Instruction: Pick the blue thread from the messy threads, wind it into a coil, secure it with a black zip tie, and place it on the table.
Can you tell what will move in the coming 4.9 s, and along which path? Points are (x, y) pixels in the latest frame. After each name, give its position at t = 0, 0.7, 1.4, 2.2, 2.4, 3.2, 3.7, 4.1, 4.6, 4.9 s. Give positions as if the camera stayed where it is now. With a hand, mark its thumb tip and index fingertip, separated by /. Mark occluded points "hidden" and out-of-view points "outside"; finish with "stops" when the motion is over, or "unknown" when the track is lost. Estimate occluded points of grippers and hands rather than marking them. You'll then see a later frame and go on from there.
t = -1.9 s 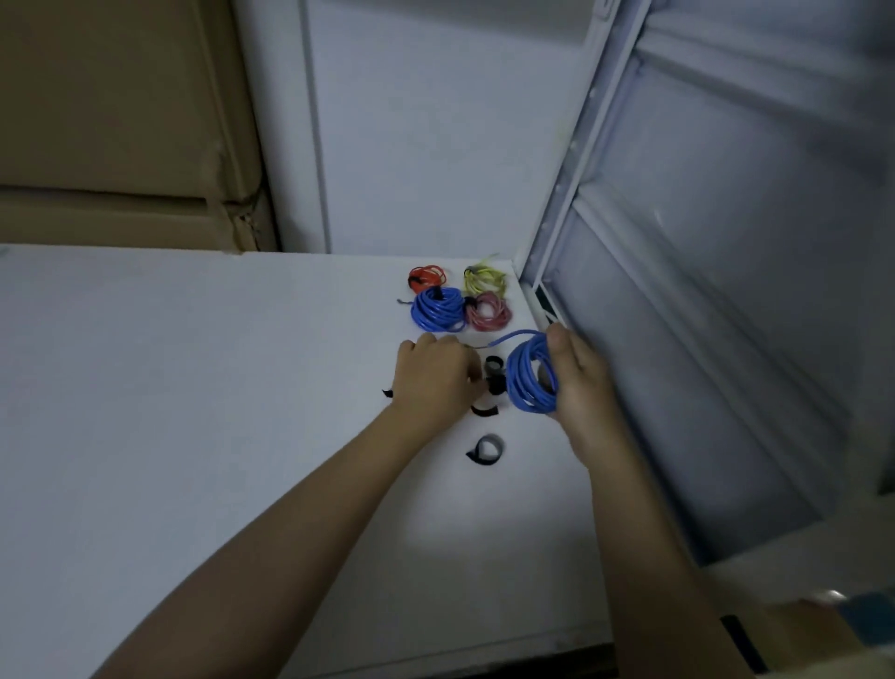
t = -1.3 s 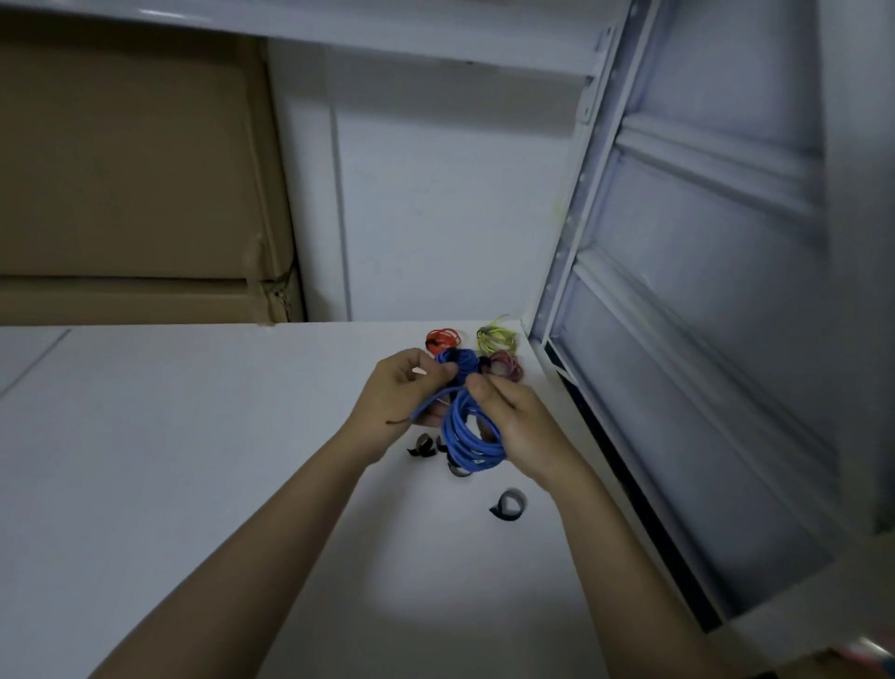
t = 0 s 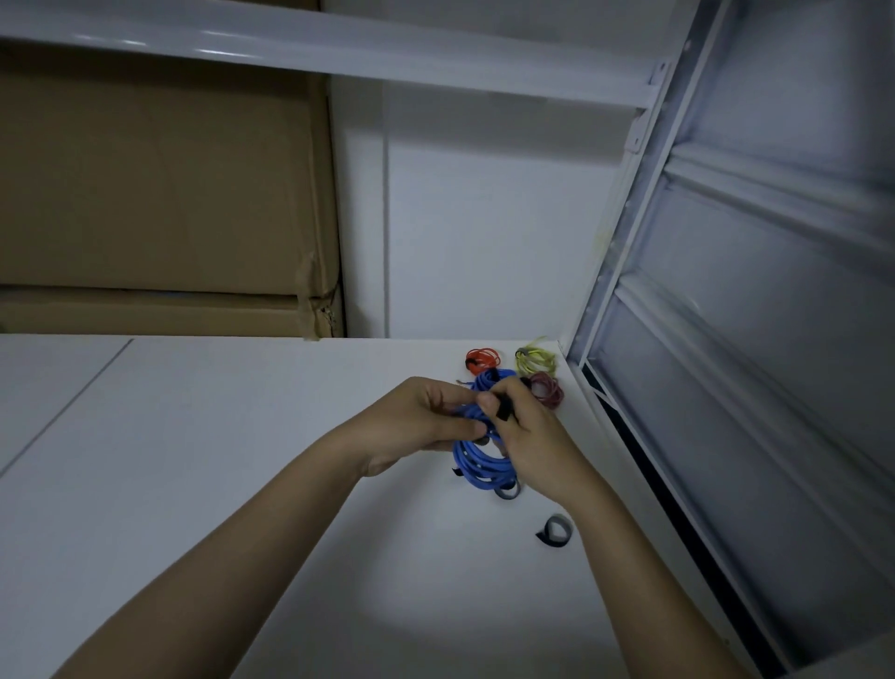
coiled blue cord: (485, 449) (482, 429) (477, 398) (474, 370) (466, 366) (470, 373) (468, 368) (471, 401) (472, 394) (455, 369)
black strap tie: (503, 406) (492, 377) (479, 364) (474, 326) (463, 321) (473, 340) (470, 336) (477, 361) (483, 366) (454, 339)
left hand: (484, 429)/(505, 405) (471, 403)/(490, 404) (465, 378)/(485, 376) (464, 356)/(482, 341) (456, 351)/(473, 340) (454, 346)/(477, 339) (464, 343)/(484, 334) (471, 382)/(487, 367) (473, 375)/(490, 353) (445, 346)/(458, 340)
right hand: (482, 397)/(484, 410) (482, 382)/(467, 377) (477, 392)/(481, 391) (471, 371)/(466, 359) (463, 368)/(459, 362) (489, 344)/(482, 334) (483, 338)/(471, 342) (479, 355)/(481, 347) (491, 360)/(481, 362) (459, 356)/(453, 336)

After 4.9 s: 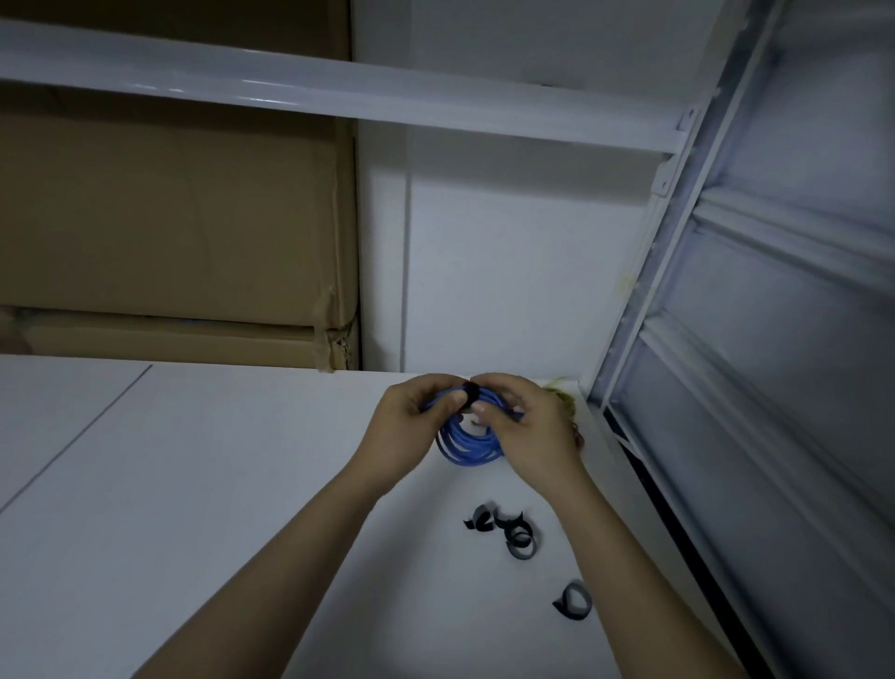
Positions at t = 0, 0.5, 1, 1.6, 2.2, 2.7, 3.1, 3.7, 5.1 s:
coiled blue cord: (470, 426) (436, 391) (443, 407) (408, 427) hidden hidden hidden hidden hidden
black strap tie: (470, 393) (424, 367) (431, 386) (401, 413) hidden hidden hidden hidden hidden
left hand: (460, 392)/(473, 388) (425, 376)/(422, 381) (448, 387)/(434, 392) outside outside outside outside outside outside
right hand: (474, 403)/(469, 383) (520, 387)/(500, 367) (566, 426)/(550, 416) (117, 424)/(111, 401) outside outside outside outside outside

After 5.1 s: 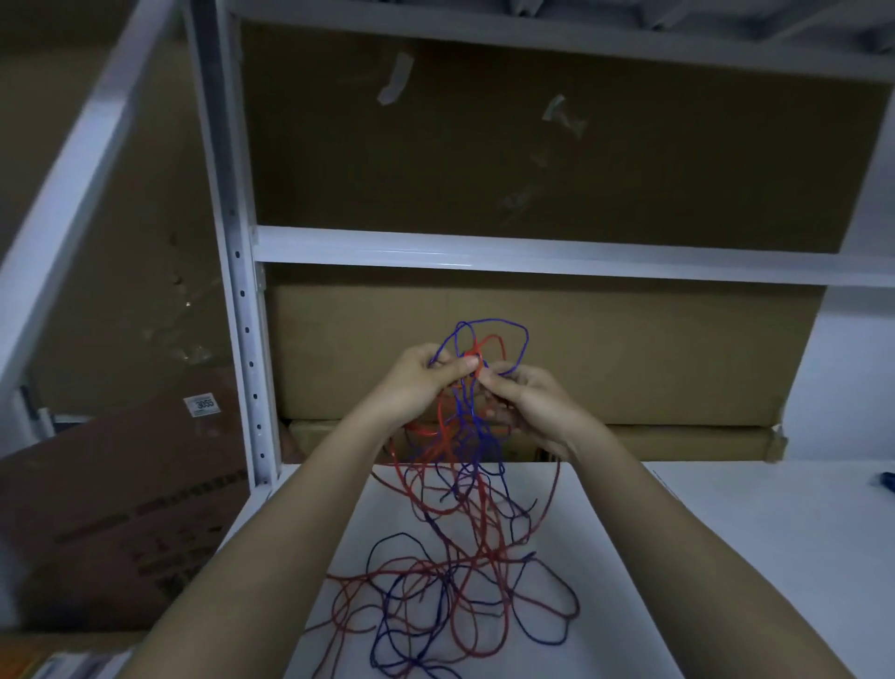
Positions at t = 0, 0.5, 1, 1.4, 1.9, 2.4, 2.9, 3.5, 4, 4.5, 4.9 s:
loose dark blue thread: (454, 511) (433, 523) (419, 564) (416, 572) (424, 535) (434, 548) (441, 551) (433, 576) (445, 573) (460, 566) (452, 558)
tangled red thread: (454, 532) (436, 537) (431, 578) (418, 589) (415, 559) (429, 577) (430, 586) (430, 586) (431, 581) (450, 569) (445, 568)
left hand: (477, 361)/(460, 375) (395, 386)/(388, 388) (434, 499)/(424, 484) (407, 480)/(370, 471) (372, 372)/(362, 371) (418, 481)/(380, 494) (426, 407)/(428, 426) (403, 405)/(412, 419) (410, 393)/(421, 412) (435, 453)/(430, 479) (398, 355)/(417, 369)
right hand: (475, 374)/(475, 378) (500, 421)/(506, 431) (476, 437)/(460, 432) (441, 494)/(439, 481) (479, 376)/(493, 373) (497, 466)/(475, 449) (496, 339)/(479, 355) (436, 515)/(435, 533) (432, 448)/(435, 474) (465, 447)/(478, 455) (477, 430)/(467, 453)

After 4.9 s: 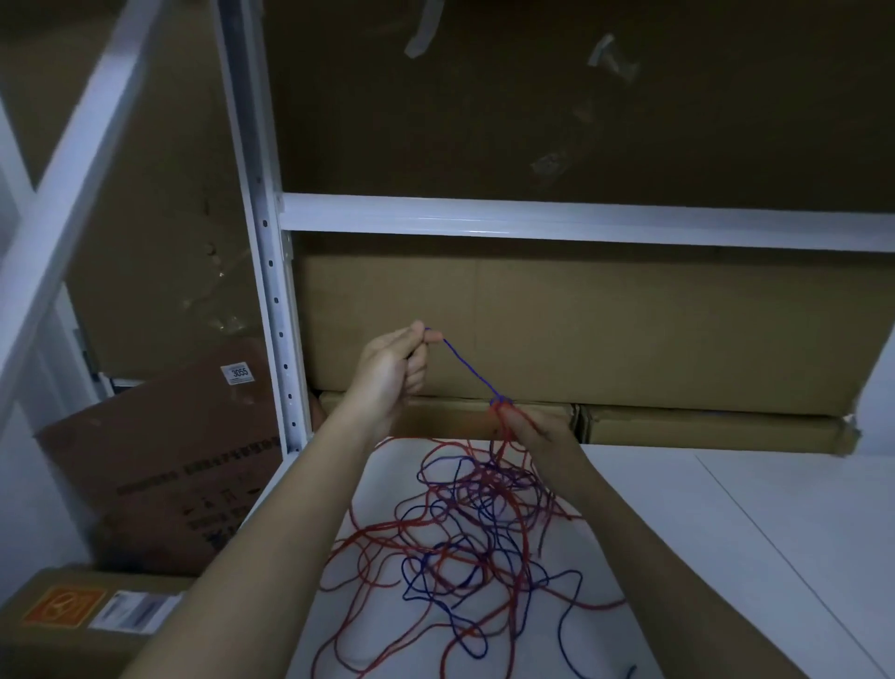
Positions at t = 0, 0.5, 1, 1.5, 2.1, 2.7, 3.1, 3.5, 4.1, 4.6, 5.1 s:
loose dark blue thread: (473, 535) (466, 516) (466, 510) (456, 471) (455, 519) (447, 510) (457, 520) (449, 541) (462, 544) (450, 535) (446, 536)
tangled red thread: (461, 546) (466, 514) (465, 502) (460, 477) (445, 516) (433, 516) (441, 528) (428, 556) (433, 552) stops
left hand: (419, 324)/(438, 339) (488, 339)/(457, 354) (481, 353)/(452, 331) (417, 253)/(399, 255) (435, 330)/(412, 342) (422, 295)/(383, 335) (400, 266)/(388, 299) (410, 333)/(411, 346) (433, 378)/(397, 392) (430, 293)/(405, 323) (407, 312)/(426, 313)
right hand: (502, 405)/(492, 429) (480, 371)/(500, 373) (483, 365)/(494, 363) (569, 280)/(578, 273) (447, 371)/(456, 364) (459, 315)/(454, 319) (446, 335)/(458, 349) (442, 409)/(417, 396) (479, 392)/(490, 413) (461, 377)/(448, 346) (419, 431)/(407, 444)

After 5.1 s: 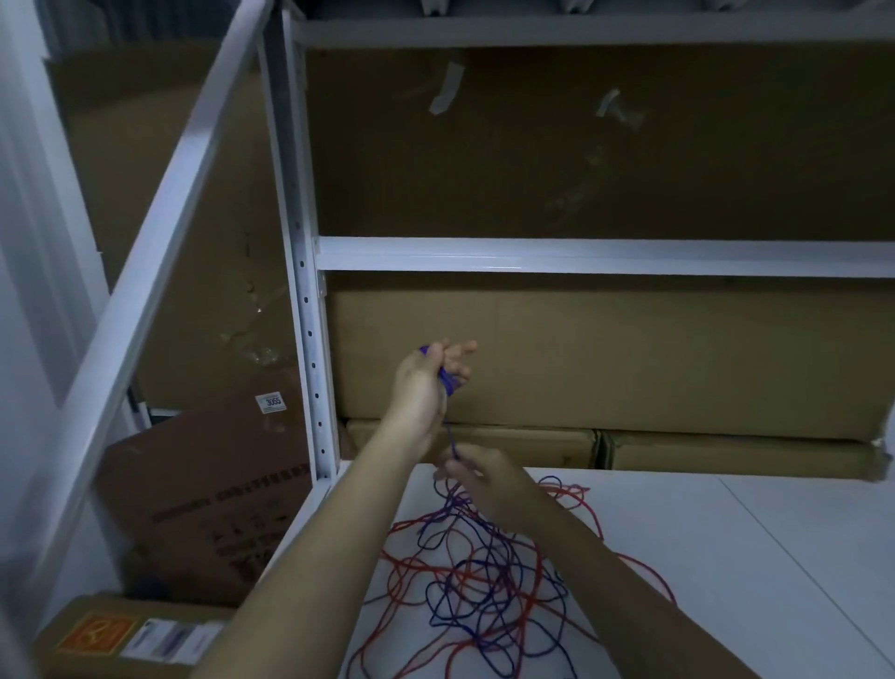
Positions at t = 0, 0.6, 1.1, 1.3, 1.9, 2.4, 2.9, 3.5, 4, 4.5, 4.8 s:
loose dark blue thread: (478, 560) (489, 569) (502, 541) (501, 546) (485, 573) (493, 574) (486, 569) (477, 527) (471, 548) (484, 535) (492, 533)
tangled red thread: (475, 574) (476, 572) (483, 548) (493, 545) (492, 573) (490, 574) (490, 562) (484, 513) (479, 520) (488, 507) (489, 511)
left hand: (438, 347)/(456, 347) (480, 450)/(449, 476) (398, 318)/(400, 357) (365, 309)/(381, 346) (429, 351)/(439, 341) (489, 438)/(474, 477) (476, 422)/(455, 450) (469, 335)/(461, 338) (482, 370)/(454, 358) (459, 369)/(439, 365) (432, 370)/(425, 358)
right hand: (449, 458)/(438, 470) (495, 450)/(489, 468) (568, 400)/(566, 405) (566, 404)/(565, 409) (447, 482)/(461, 501) (503, 479)/(483, 473) (497, 440)/(499, 455) (497, 351)/(497, 359) (500, 359)/(503, 364) (534, 359)/(539, 364) (537, 378)/(552, 387)

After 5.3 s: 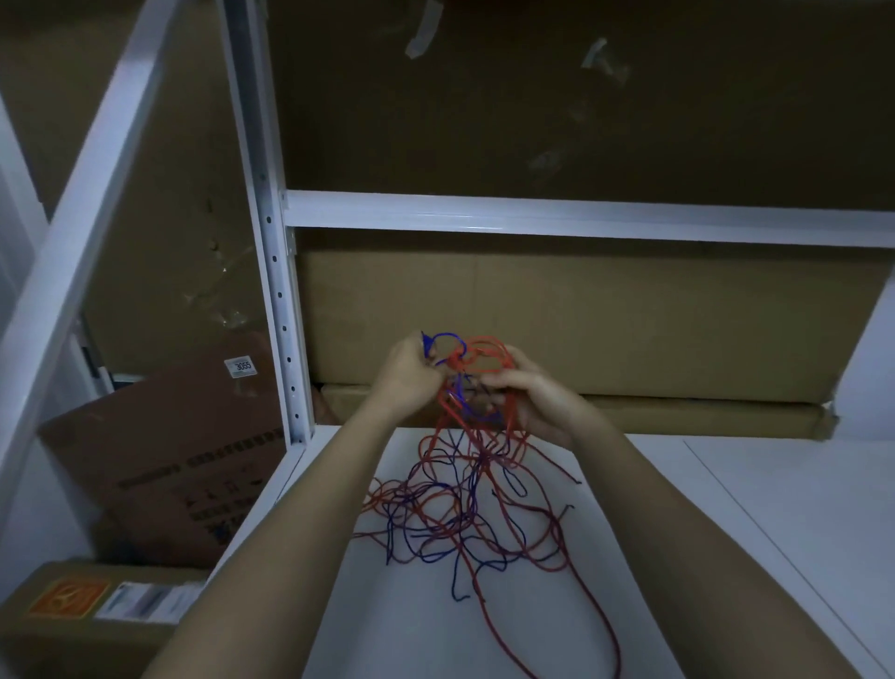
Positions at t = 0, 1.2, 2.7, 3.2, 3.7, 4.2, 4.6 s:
loose dark blue thread: (447, 497) (446, 499) (423, 497) (425, 518) (418, 518) (430, 508) (420, 518)
tangled red thread: (468, 483) (446, 507) (422, 490) (439, 506) (441, 503) (450, 511) (450, 511)
left hand: (454, 366)/(431, 358) (390, 402)/(383, 394) (413, 339)/(394, 332) (431, 380)/(392, 385) (422, 276)/(407, 287) (428, 260)/(423, 273) (436, 359)/(420, 368)
right hand: (479, 370)/(473, 358) (497, 423)/(498, 442) (442, 369)/(433, 347) (461, 420)/(464, 374) (479, 401)/(486, 411) (461, 330)/(458, 357) (453, 403)/(451, 416)

